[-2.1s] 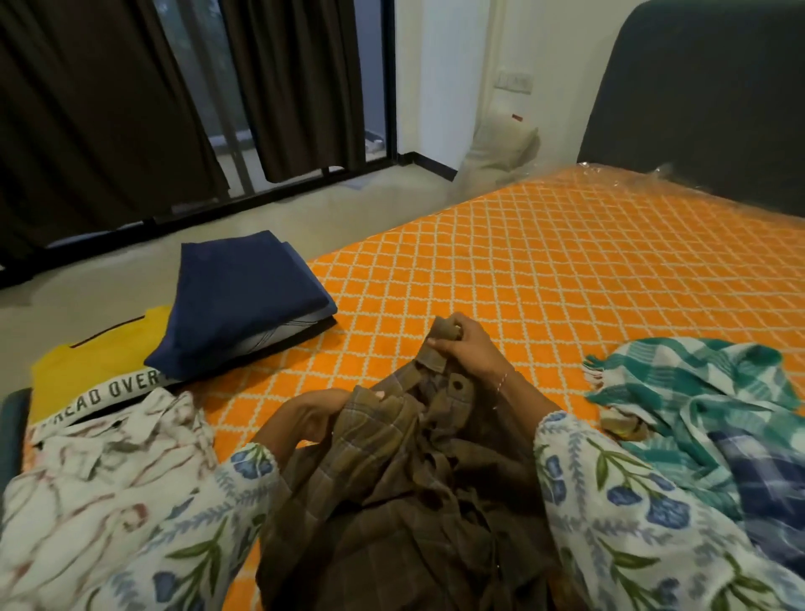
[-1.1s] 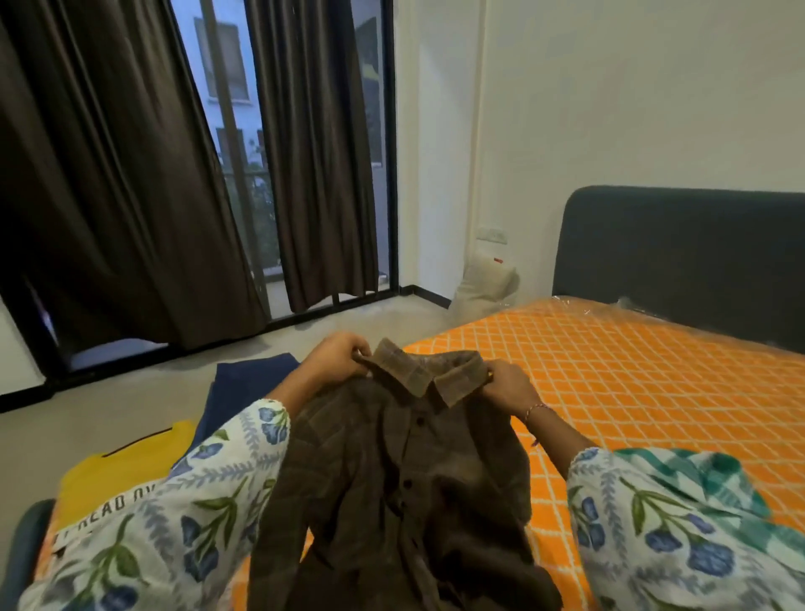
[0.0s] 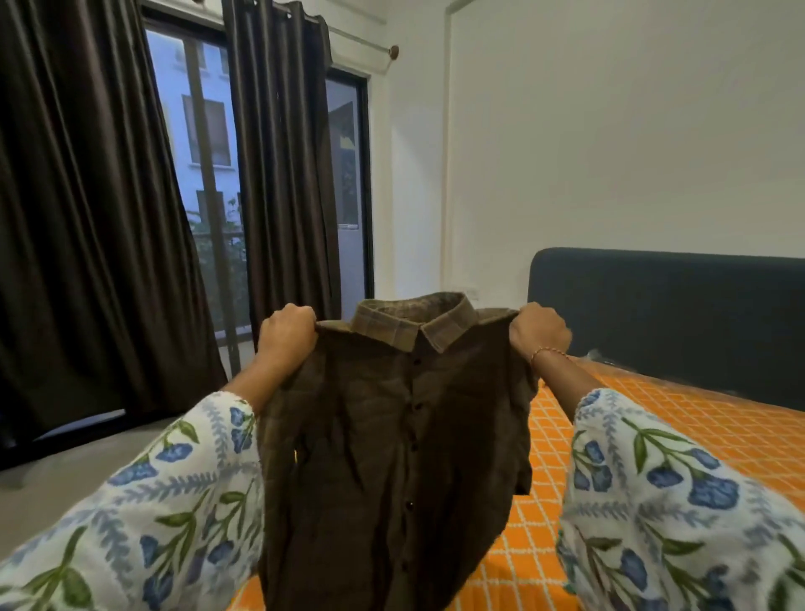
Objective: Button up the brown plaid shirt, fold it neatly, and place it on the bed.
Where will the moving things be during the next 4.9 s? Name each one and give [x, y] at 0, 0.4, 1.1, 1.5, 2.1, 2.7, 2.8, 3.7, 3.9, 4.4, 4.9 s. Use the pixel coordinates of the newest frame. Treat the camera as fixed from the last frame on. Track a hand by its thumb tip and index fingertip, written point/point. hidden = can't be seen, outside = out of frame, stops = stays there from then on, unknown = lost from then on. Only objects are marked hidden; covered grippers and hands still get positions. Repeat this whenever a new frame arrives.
brown plaid shirt: [402, 460] [434, 405] [436, 427] [441, 417] [430, 395] [417, 403] [421, 392] [429, 481] [432, 496] [427, 501] [433, 545]
left hand: [311, 324]/[306, 329] [325, 283]/[327, 273] [330, 315]/[330, 323] [325, 284]/[351, 293] [342, 313]/[345, 316] [357, 339]/[368, 340] [353, 323]/[367, 327] [348, 563]/[340, 540] [338, 595]/[332, 557] [415, 574]/[399, 551] outside
right hand: [527, 321]/[525, 326] [541, 280]/[534, 276] [537, 289]/[530, 273] [530, 283]/[538, 254] [532, 308]/[528, 310] [475, 343]/[466, 347] [479, 321]/[472, 320] [521, 554]/[510, 530] [541, 600]/[545, 606] [420, 576]/[434, 554] outside

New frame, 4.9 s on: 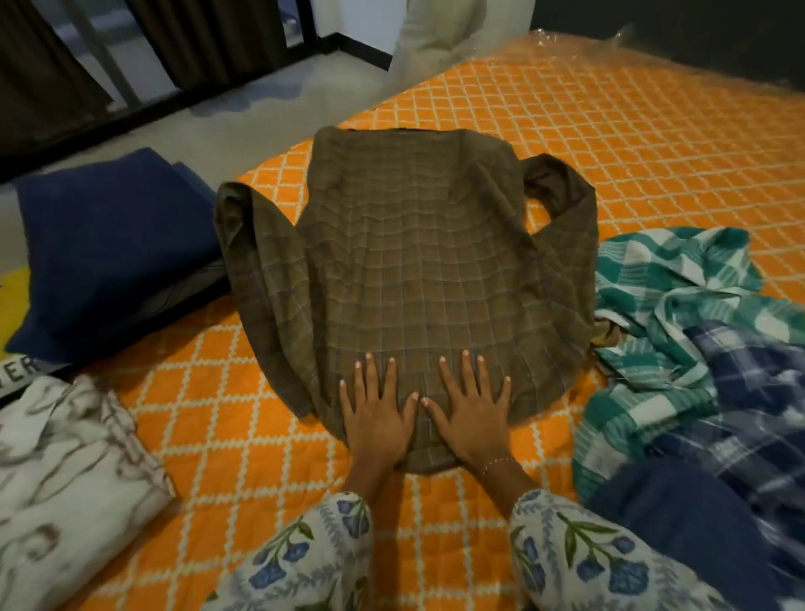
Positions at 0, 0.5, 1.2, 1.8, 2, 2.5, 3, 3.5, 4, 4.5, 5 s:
brown plaid shirt: [418, 283] [423, 309] [417, 296] [431, 304] [441, 310] [466, 323] [467, 342] [466, 333] [461, 342] [444, 335] [437, 372]
left hand: [414, 393]/[390, 371] [394, 390]/[369, 360] [249, 284]/[250, 283] [369, 355]/[376, 343] unknown
right hand: [427, 394]/[444, 356] [397, 381]/[413, 342] [261, 275]/[259, 254] [443, 249]/[421, 241] unknown

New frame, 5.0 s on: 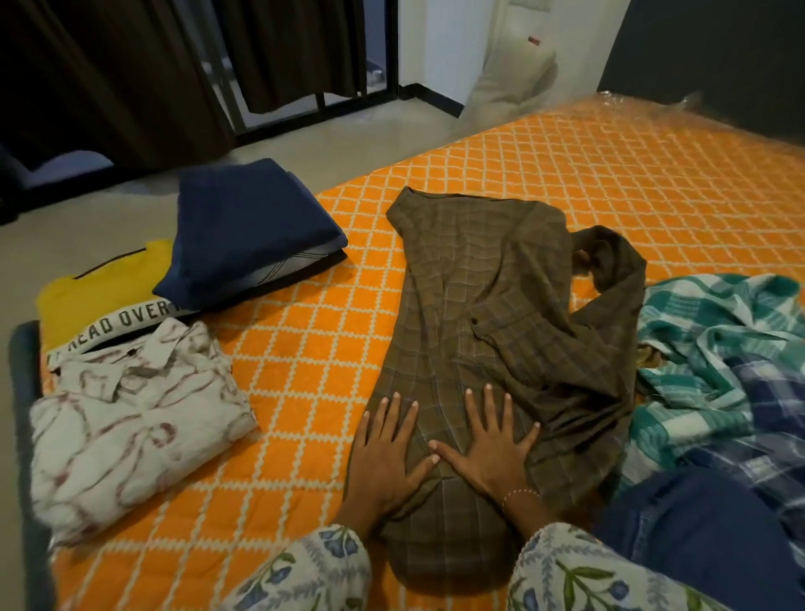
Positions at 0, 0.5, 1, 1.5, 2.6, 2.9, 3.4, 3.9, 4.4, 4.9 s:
brown plaid shirt: [488, 359] [485, 326] [476, 288] [482, 296] [494, 313] [497, 330] [494, 359] [509, 346] [495, 313] [477, 290]
left hand: [435, 453]/[412, 414] [413, 323]/[409, 301] [417, 237]/[401, 226] [431, 205]/[420, 213] [413, 311]/[401, 289] [415, 347]/[416, 325] [457, 363]/[459, 347] [531, 309]/[518, 317] [481, 205]/[492, 198] [449, 230]/[452, 226]
right hand: [437, 439]/[476, 386] [431, 305]/[444, 287] [402, 222]/[417, 206] [477, 220]/[474, 223] [456, 299]/[468, 281] [435, 334]/[433, 342] [543, 374]/[573, 348] [497, 340]/[488, 323] [514, 202]/[496, 209] [461, 237]/[461, 233]

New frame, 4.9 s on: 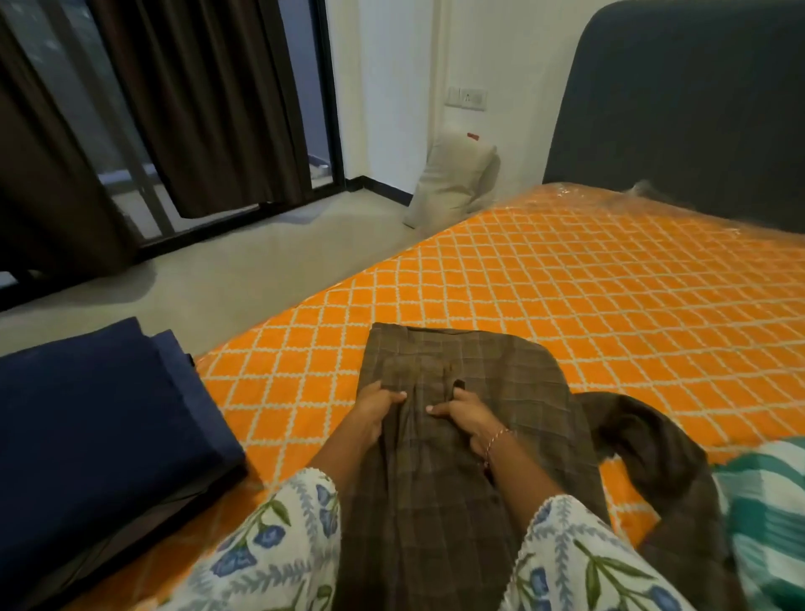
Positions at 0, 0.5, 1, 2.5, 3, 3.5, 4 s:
brown plaid shirt: [459, 498] [451, 507] outside outside outside outside outside
left hand: [407, 399]/[410, 388] [401, 385]/[388, 376] outside outside [667, 567]/[670, 574] outside outside
right hand: [425, 411]/[424, 398] [431, 377]/[452, 370] [461, 537]/[479, 534] outside [641, 568]/[630, 554] outside outside

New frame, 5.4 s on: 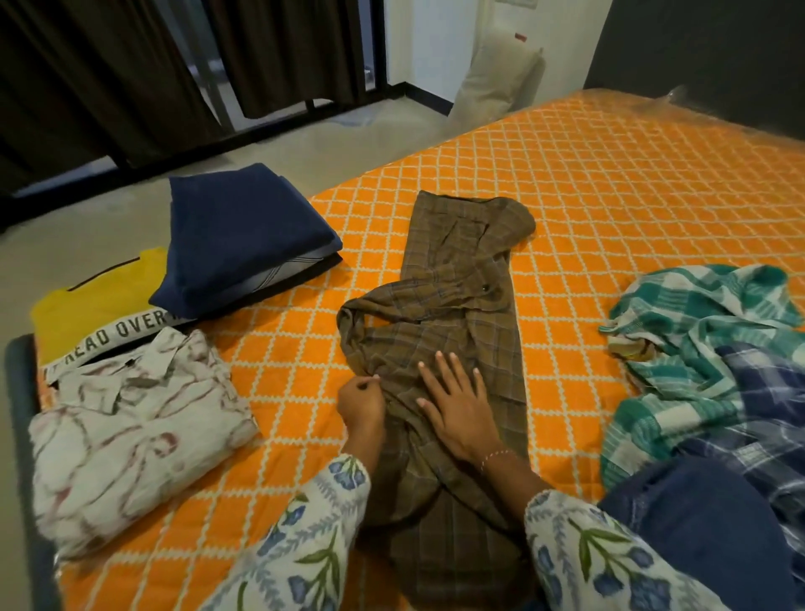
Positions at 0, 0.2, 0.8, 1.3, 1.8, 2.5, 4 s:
brown plaid shirt: [447, 372] [442, 369] [443, 360] [446, 324] [460, 307] [453, 288] [447, 328]
left hand: [375, 378]/[381, 385] [361, 373]/[369, 378] [356, 366]/[349, 365] [444, 312]/[442, 304] [485, 262]/[477, 244] [456, 228]/[454, 227] [339, 282]/[347, 285]
right hand: [418, 390]/[422, 360] [423, 350]/[426, 324] [418, 316]/[424, 320] [443, 252]/[435, 248] [503, 265]/[506, 271] [464, 227]/[472, 211] [380, 293]/[378, 306]

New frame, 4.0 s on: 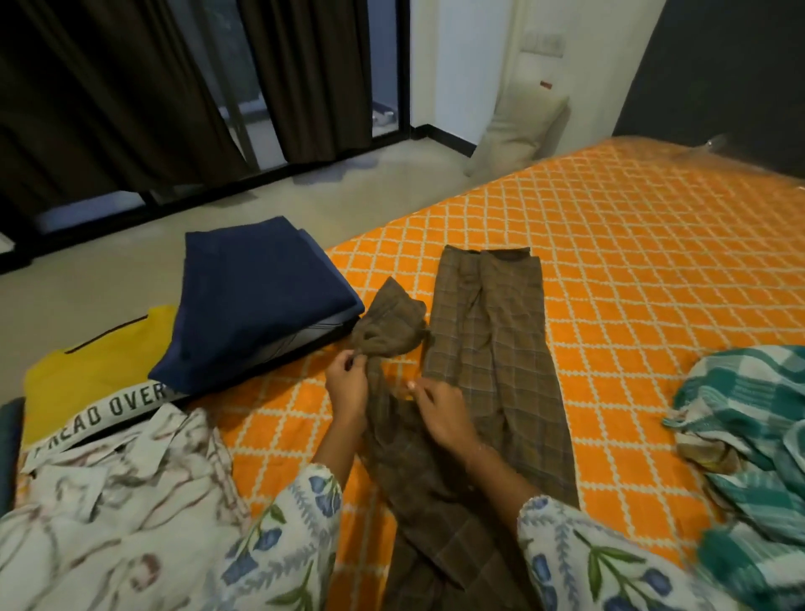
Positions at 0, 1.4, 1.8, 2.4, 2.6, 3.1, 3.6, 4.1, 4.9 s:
brown plaid shirt: [484, 422] [490, 356] [485, 387] [486, 449] [490, 449] [490, 463] [501, 475] [495, 444] [487, 363]
left hand: [360, 359]/[369, 363] [496, 274]/[501, 269] [472, 343]/[465, 359] [445, 387]/[435, 400] [424, 407]/[429, 408] [415, 416]/[422, 403] [467, 440]/[423, 408] [482, 442]/[454, 406] [478, 271]/[484, 273]
right hand: [408, 379]/[404, 389] [521, 274]/[528, 260] [507, 322]/[523, 332] [459, 453]/[489, 490] [484, 485]/[482, 489] [515, 459]/[519, 484] [511, 536]/[525, 559] [511, 456]/[527, 417] [503, 272]/[499, 275]

